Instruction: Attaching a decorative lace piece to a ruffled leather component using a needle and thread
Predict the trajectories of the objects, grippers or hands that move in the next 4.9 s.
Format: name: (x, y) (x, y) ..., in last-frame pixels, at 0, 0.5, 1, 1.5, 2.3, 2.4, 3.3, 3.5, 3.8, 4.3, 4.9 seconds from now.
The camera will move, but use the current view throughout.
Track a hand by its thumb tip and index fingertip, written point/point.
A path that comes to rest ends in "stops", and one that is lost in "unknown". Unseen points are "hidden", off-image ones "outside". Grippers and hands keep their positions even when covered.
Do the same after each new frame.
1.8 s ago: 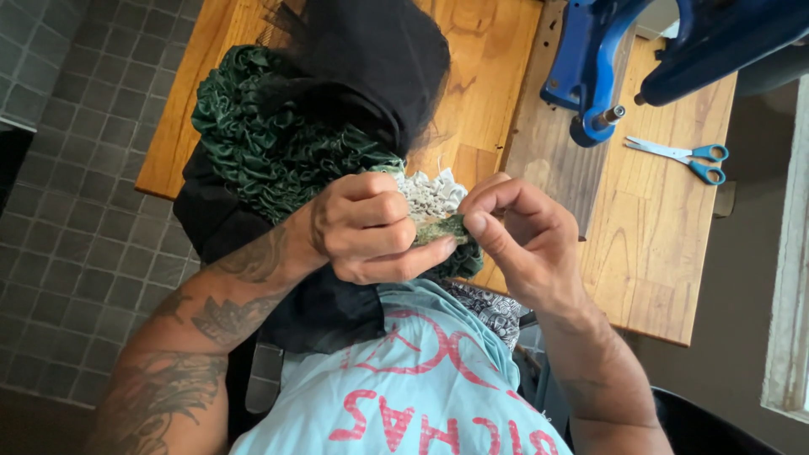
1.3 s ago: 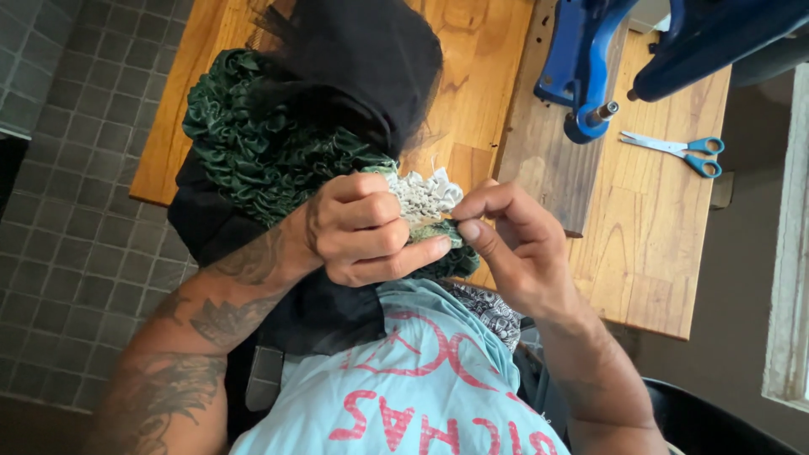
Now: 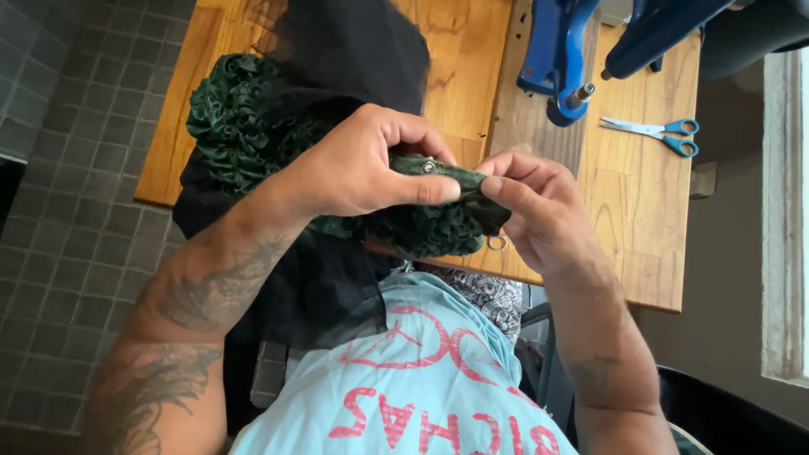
left hand: (459, 193)/(453, 180) (455, 184)/(450, 188) (436, 185)/(432, 190) (440, 196)/(446, 179) (439, 207)/(440, 182) (446, 206)/(452, 190) (435, 240)/(430, 241) (434, 239)/(426, 240) (442, 237)/(419, 238) (451, 236)/(416, 238) (445, 229)/(415, 233)
right hand: (485, 179)/(477, 183) (477, 188)/(474, 196) (465, 186)/(458, 204) (462, 193)/(449, 199) (454, 188)/(454, 181) (453, 201)/(455, 194) (454, 218)/(451, 216) (452, 211)/(450, 208) (457, 221)/(454, 222) (457, 222)/(463, 238) (455, 224)/(454, 220)

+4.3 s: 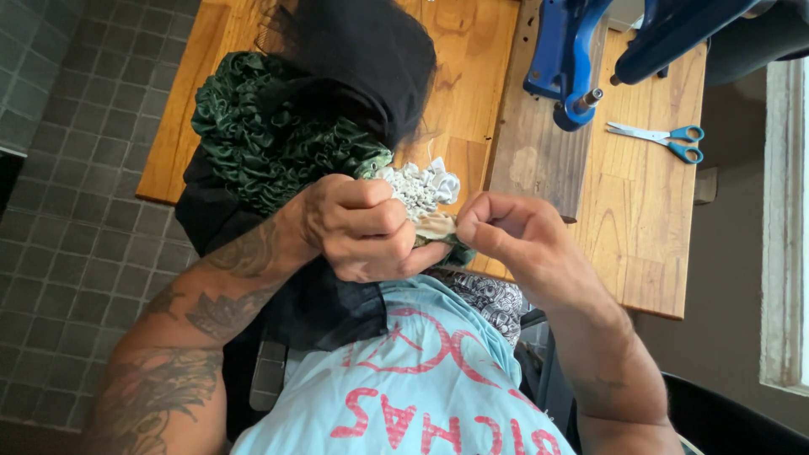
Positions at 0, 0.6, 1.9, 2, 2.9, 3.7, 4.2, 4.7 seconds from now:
left hand: (457, 238)/(421, 240) (451, 231)/(420, 234) (432, 234)/(445, 231) (440, 231)/(444, 232) (427, 233)/(444, 230) (445, 223)/(437, 224) (438, 225)/(438, 222) (435, 221)/(443, 222)
right hand: (463, 224)/(468, 241) (461, 226)/(460, 222) (460, 221)/(460, 214) (462, 223)/(463, 219) (495, 218)/(508, 206) (465, 204)/(464, 221) (481, 191)/(483, 188) (447, 217)/(450, 201)

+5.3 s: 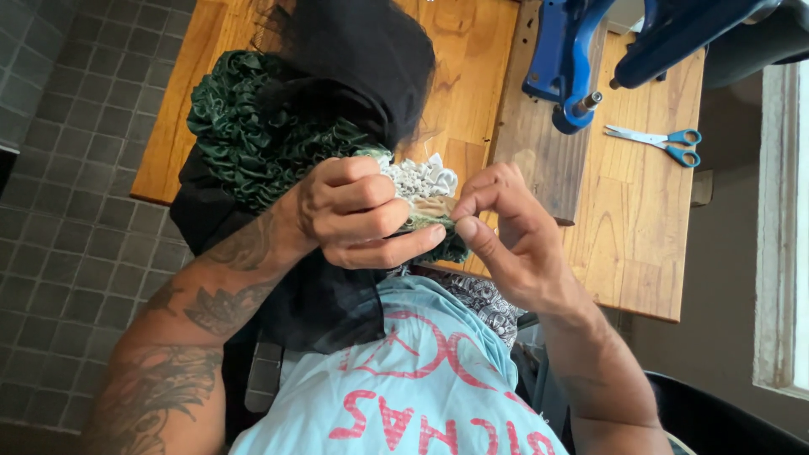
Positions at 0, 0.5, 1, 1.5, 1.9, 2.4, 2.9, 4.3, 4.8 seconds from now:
left hand: (417, 241)/(443, 233) (415, 224)/(443, 223) (417, 230)/(446, 221) (432, 241)/(451, 232) (431, 241)/(450, 229) (421, 226)/(444, 219) (416, 217)/(439, 214) (463, 191)/(459, 190) (448, 193)/(446, 186)
right hand: (462, 217)/(453, 221) (444, 239)/(454, 220) (457, 233)/(461, 240) (457, 222)/(471, 237) (458, 219)/(465, 220) (464, 225)/(471, 208) (457, 220)/(446, 214) (461, 190)/(462, 189) (469, 207)/(469, 198)

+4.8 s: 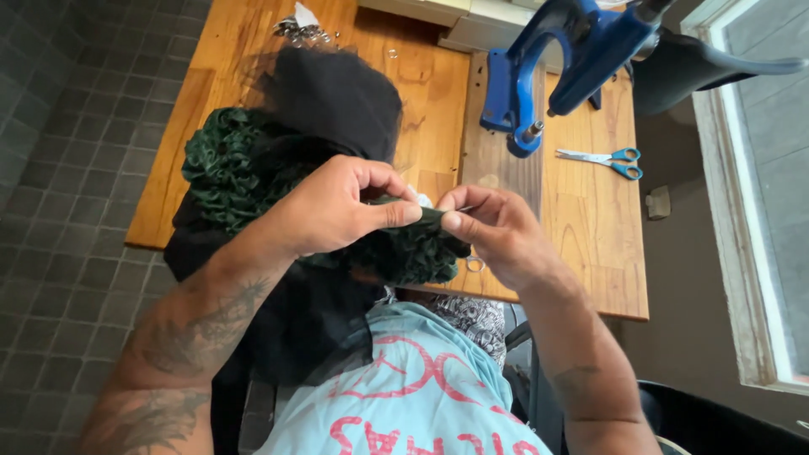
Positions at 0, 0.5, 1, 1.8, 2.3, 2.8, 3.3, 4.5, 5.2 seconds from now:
green ruffled garment with black tulle: (296, 185) (277, 180) (276, 188) (280, 180) (272, 184) (270, 181) (274, 191) (315, 192) (307, 189)
left hand: (421, 212)/(419, 207) (402, 235)/(406, 220) (410, 241)/(412, 222) (391, 209)/(390, 198) (389, 207)/(385, 210) (386, 202)/(382, 204) (387, 212)/(385, 208) (455, 222)/(454, 211) (452, 217)/(451, 206)
right hand: (441, 223)/(440, 217) (442, 224)/(438, 223) (427, 229)/(423, 230) (386, 171)/(381, 161) (298, 35)/(308, 63) (338, 26)/(340, 31) (348, 3)/(351, 16) (466, 216)/(467, 215) (464, 212)/(464, 212)

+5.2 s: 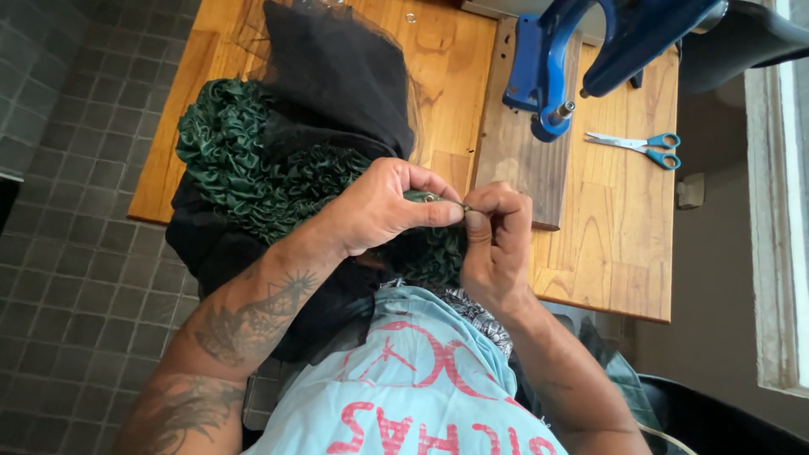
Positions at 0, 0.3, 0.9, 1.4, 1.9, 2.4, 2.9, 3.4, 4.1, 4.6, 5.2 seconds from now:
left hand: (462, 213)/(463, 199) (441, 206)/(455, 202) (415, 181)/(453, 194) (417, 194)/(454, 196) (427, 210)/(462, 198) (461, 211)/(466, 209) (463, 200)/(465, 202) (462, 217)/(458, 199) (449, 199)/(451, 196) (455, 228)/(451, 204) (457, 205)/(454, 193)
right hand: (475, 209)/(475, 209) (470, 212)/(473, 215) (477, 207)/(476, 212) (479, 206)/(474, 211) (475, 221)/(465, 218) (482, 218)/(467, 229) (481, 208)/(460, 215) (468, 222)/(466, 223) (470, 213)/(456, 221) (469, 236)/(459, 229) (458, 206)/(463, 208)

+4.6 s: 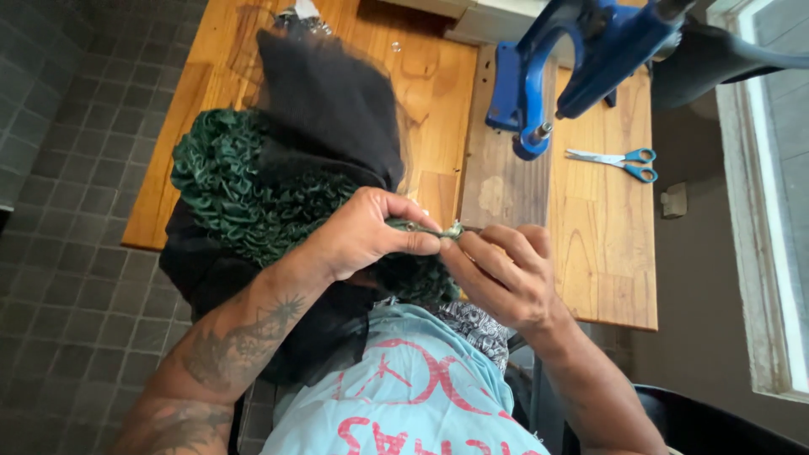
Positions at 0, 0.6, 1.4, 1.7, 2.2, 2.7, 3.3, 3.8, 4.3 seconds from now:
left hand: (442, 247)/(438, 224) (443, 225)/(440, 213) (441, 226)/(443, 217) (437, 225)/(442, 225) (451, 242)/(451, 235) (457, 264)/(447, 257) (451, 244)/(449, 244) (445, 247)/(449, 239) (446, 235)/(449, 232)
right hand: (454, 255)/(444, 248) (442, 227)/(448, 228) (436, 231)/(441, 213) (439, 234)/(450, 226) (454, 239)/(461, 242) (466, 274)/(461, 271) (459, 258)/(458, 260) (468, 249)/(461, 248) (471, 245)/(456, 233)

